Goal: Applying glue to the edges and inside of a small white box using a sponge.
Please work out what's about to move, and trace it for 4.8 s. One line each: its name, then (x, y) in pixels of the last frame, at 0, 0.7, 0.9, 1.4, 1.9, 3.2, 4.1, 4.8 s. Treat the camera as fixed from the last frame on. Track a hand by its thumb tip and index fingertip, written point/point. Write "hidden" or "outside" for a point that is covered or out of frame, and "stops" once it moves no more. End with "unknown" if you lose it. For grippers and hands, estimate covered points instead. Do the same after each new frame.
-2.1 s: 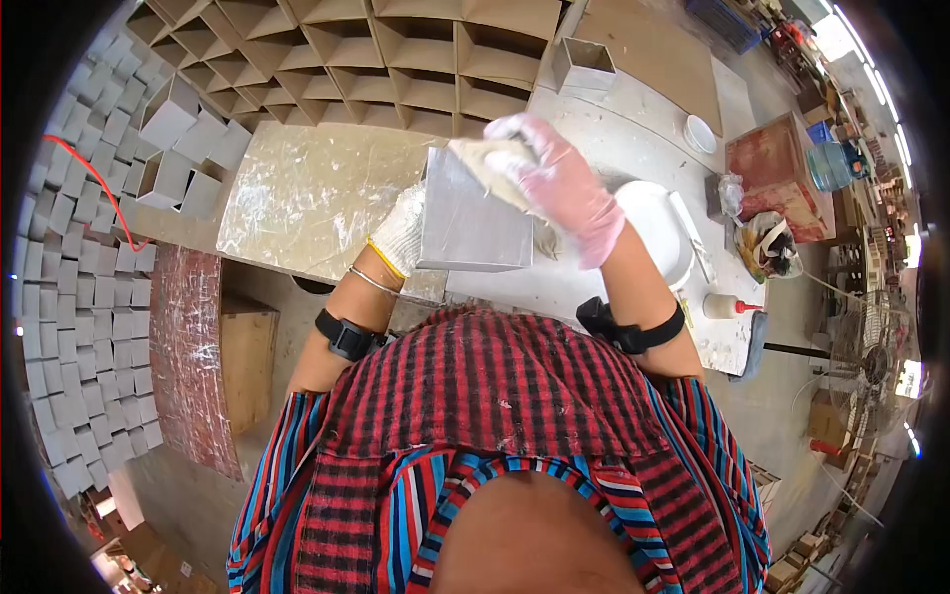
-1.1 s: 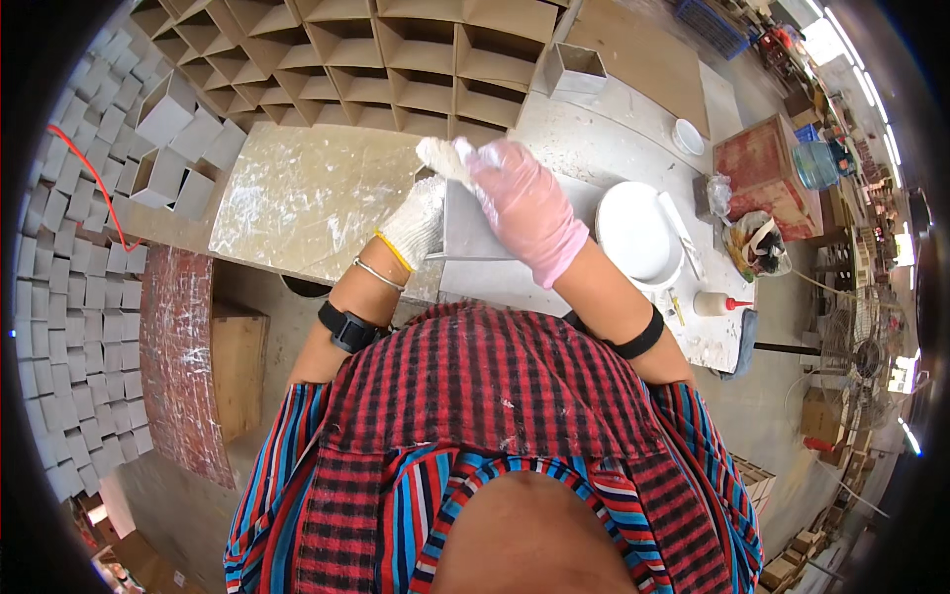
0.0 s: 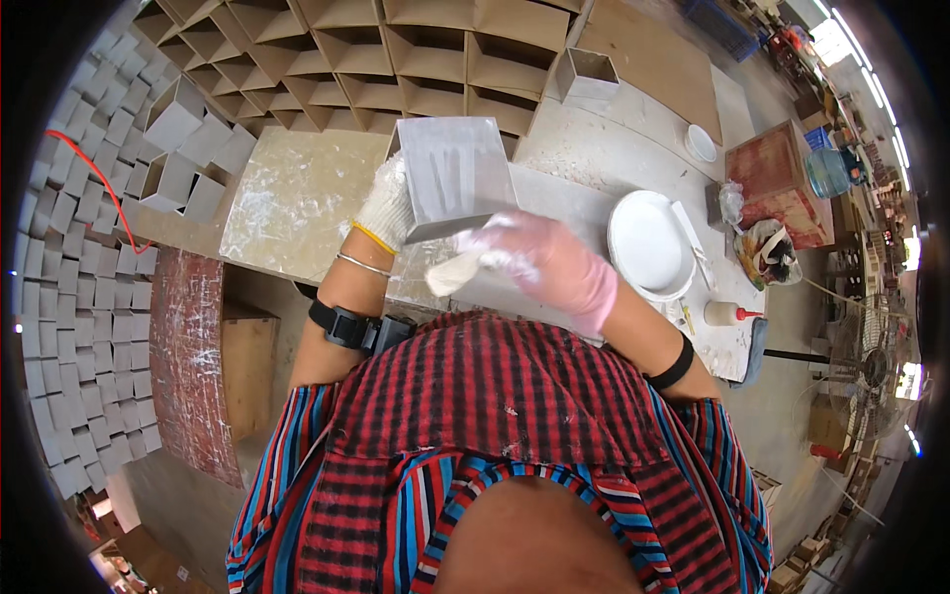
small white open box: (453, 175) (473, 189) (473, 189) (491, 196) (486, 204) (471, 185) (524, 195) (488, 193)
yellowish glue sponge: (454, 272) (511, 175) (516, 181) (520, 160) (524, 185) (500, 284) (536, 295) (496, 176)
left hand: (423, 145)/(454, 140) (436, 158)/(461, 158) (439, 157)/(464, 159) (459, 161)/(484, 165) (456, 174)/(481, 173) (426, 149)/(455, 147) (497, 169)/(514, 163) (465, 154)/(481, 150)
right hand: (487, 264)/(462, 244) (524, 196)/(504, 134) (538, 201)/(515, 158) (512, 181)/(525, 136) (519, 210)/(511, 166) (532, 281)/(495, 264) (555, 277)/(524, 268) (530, 198)/(506, 169)

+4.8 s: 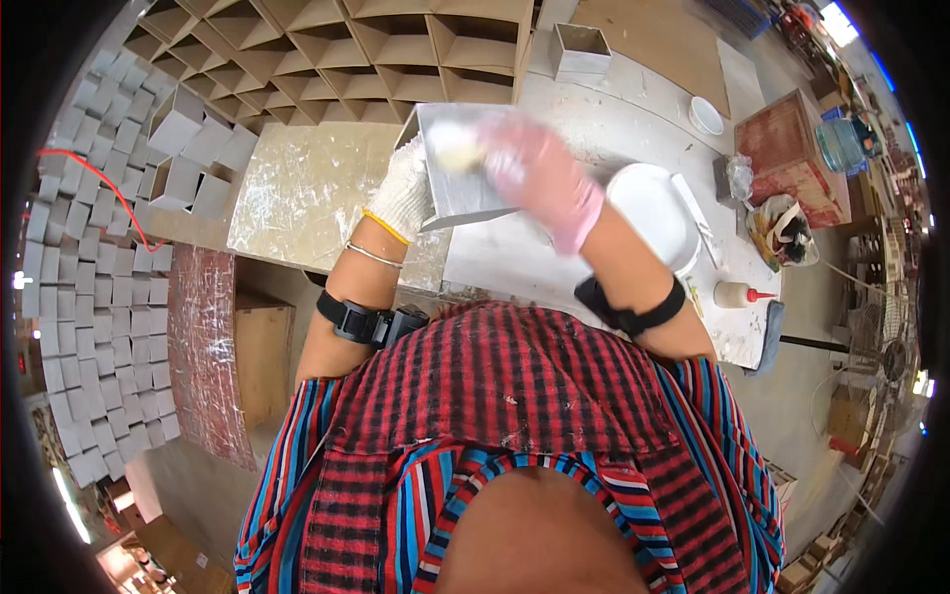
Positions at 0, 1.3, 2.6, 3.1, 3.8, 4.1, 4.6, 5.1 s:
small white open box: (463, 169) (421, 151) (469, 175) (470, 181) (441, 176) (443, 163) (431, 157) (451, 162)
yellowish glue sponge: (454, 148) (482, 182) (462, 88) (446, 83) (450, 177) (525, 87) (514, 147) (529, 152)
left hand: (436, 132)/(456, 127) (370, 122)/(406, 109) (437, 147)/(461, 144) (439, 146)/(459, 147) (418, 147)/(446, 143) (400, 136)/(431, 127) (382, 124)/(418, 114) (394, 143)/(425, 128)
right hand: (493, 169)/(462, 140) (515, 188)/(481, 160) (460, 103)/(458, 73) (435, 103)/(454, 75) (446, 160)/(447, 122) (531, 78)/(524, 71) (526, 108)/(495, 129) (535, 117)/(505, 137)

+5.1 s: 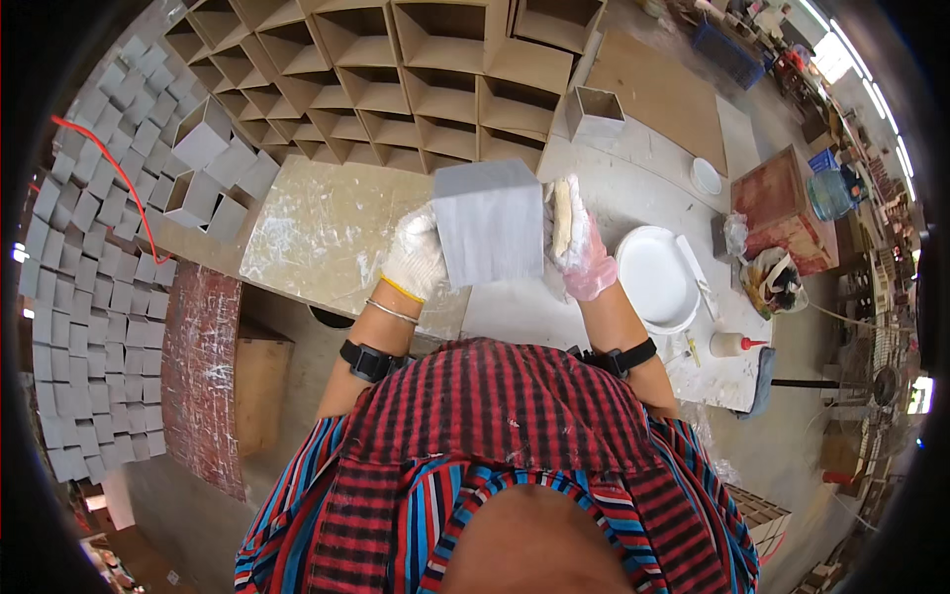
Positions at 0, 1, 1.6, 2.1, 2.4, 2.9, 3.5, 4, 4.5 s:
small white open box: (490, 223) (489, 230) (491, 232) (494, 256) (495, 266) (489, 272) (480, 259) (487, 269) (478, 248)
yellowish glue sponge: (560, 218) (567, 219) (472, 278) (440, 263) (459, 220) (453, 253) (504, 241) (533, 183) (559, 227)
left hand: (440, 200)/(467, 188) (449, 200)/(479, 199) (483, 233)/(501, 226) (484, 251)/(499, 236) (467, 234)/(485, 233) (468, 237)/(485, 236) (448, 225)/(474, 224) (450, 237)/(473, 236) (450, 241)/(467, 222)
right hand: (567, 186)/(539, 202) (573, 194)/(555, 199) (475, 259)/(469, 228) (449, 262)/(443, 227) (452, 231)/(459, 199) (468, 242)/(470, 213) (507, 249)/(506, 219) (520, 198)/(528, 174) (536, 216)/(533, 191)

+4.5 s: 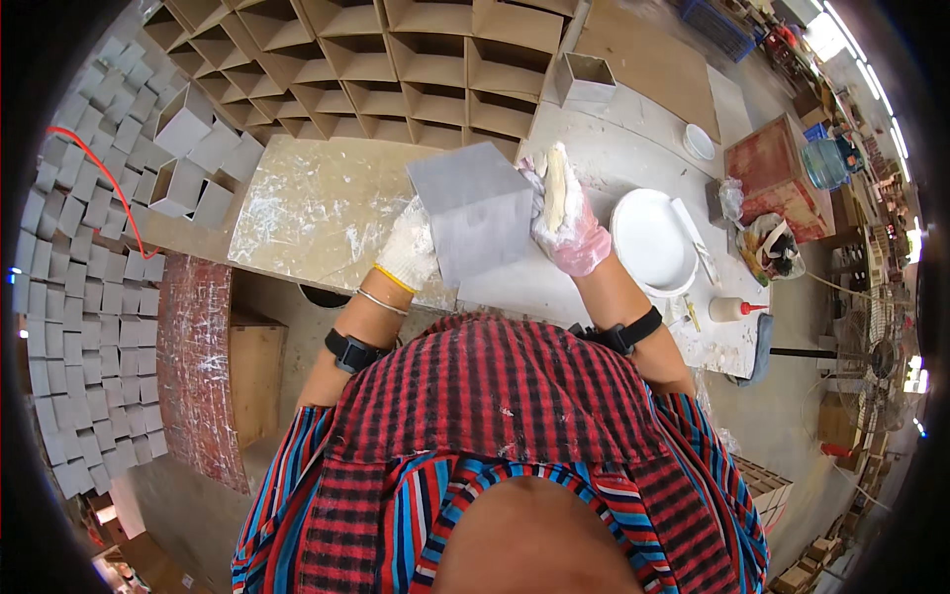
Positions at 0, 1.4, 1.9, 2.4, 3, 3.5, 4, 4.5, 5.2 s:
small white open box: (472, 211) (472, 212) (486, 216) (480, 231) (485, 225) (475, 224) stops
yellowish glue sponge: (555, 187) (510, 192) (483, 144) (437, 191) (468, 143) (473, 194) (473, 202) (512, 153) (521, 168)
left hand: (444, 204)/(460, 186) (430, 181)/(463, 177) (448, 182)/(476, 180) (458, 191)/(473, 181) (455, 193)/(474, 190) (440, 178)/(473, 183) (433, 180)/(461, 177) (429, 183)/(461, 181) (423, 184)/(455, 177)
right hand: (531, 176)/(527, 152) (509, 193)/(511, 169) (464, 192)/(472, 158) (437, 200)/(437, 167) (457, 175)/(473, 149) (464, 194)/(470, 162) (471, 197)/(485, 167) (487, 189)/(503, 165) (502, 206)/(517, 180)

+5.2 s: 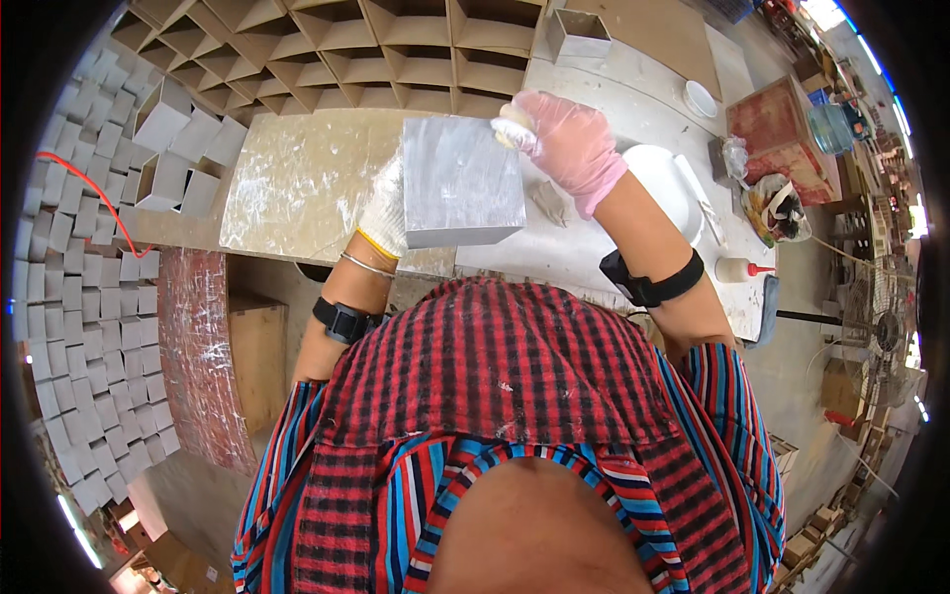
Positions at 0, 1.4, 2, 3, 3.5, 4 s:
small white open box: (462, 181) (469, 177) (481, 198) (480, 198) (476, 202) (471, 205)
yellowish glue sponge: (514, 123) (436, 215) (443, 105) (450, 92) (471, 94) (451, 157)
left hand: (410, 147)/(444, 138) (437, 157)/(464, 155) (435, 157)/(456, 154) (434, 159)/(460, 156) (428, 164)/(457, 162) (426, 156)/(462, 154)
right hand: (495, 164)/(510, 135) (441, 201)/(445, 163) (446, 124)/(457, 97) (445, 108)/(461, 84) (455, 117)/(465, 89) (450, 149)/(464, 112)

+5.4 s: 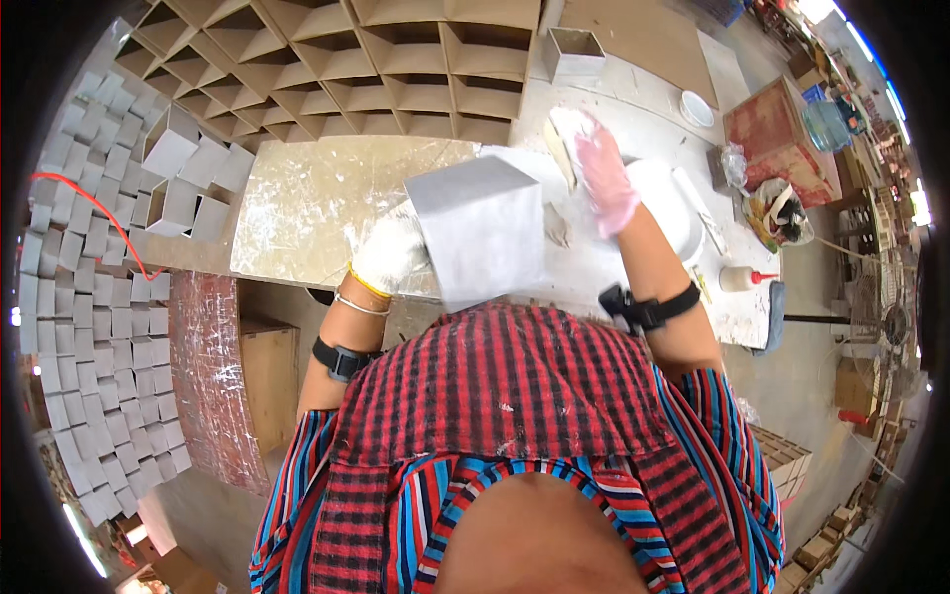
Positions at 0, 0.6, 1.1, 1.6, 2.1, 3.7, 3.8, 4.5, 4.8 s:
small white open box: (478, 230) (459, 199) (405, 185) (297, 204) (274, 230) (219, 220) (220, 220) (209, 214) (162, 222)
yellowish glue sponge: (560, 151) (559, 181) (544, 188) (523, 211) (499, 231) (386, 251) (385, 251) (410, 249) (400, 243)
left hand: (432, 220)/(444, 195) (477, 251)/(482, 197) (423, 231)/(419, 190) (311, 221)/(308, 205) (290, 239)/(292, 225) (249, 202)/(240, 212) (246, 201)/(239, 212) (192, 228)/(205, 210) (141, 251)/(145, 229)
right hand: (559, 125)/(555, 116) (557, 141)/(540, 152) (547, 147)/(517, 169) (523, 180)/(499, 199) (499, 200)/(483, 219) (385, 220)/(380, 249) (384, 221)/(381, 250) (395, 227)/(398, 249) (384, 223)/(382, 241)

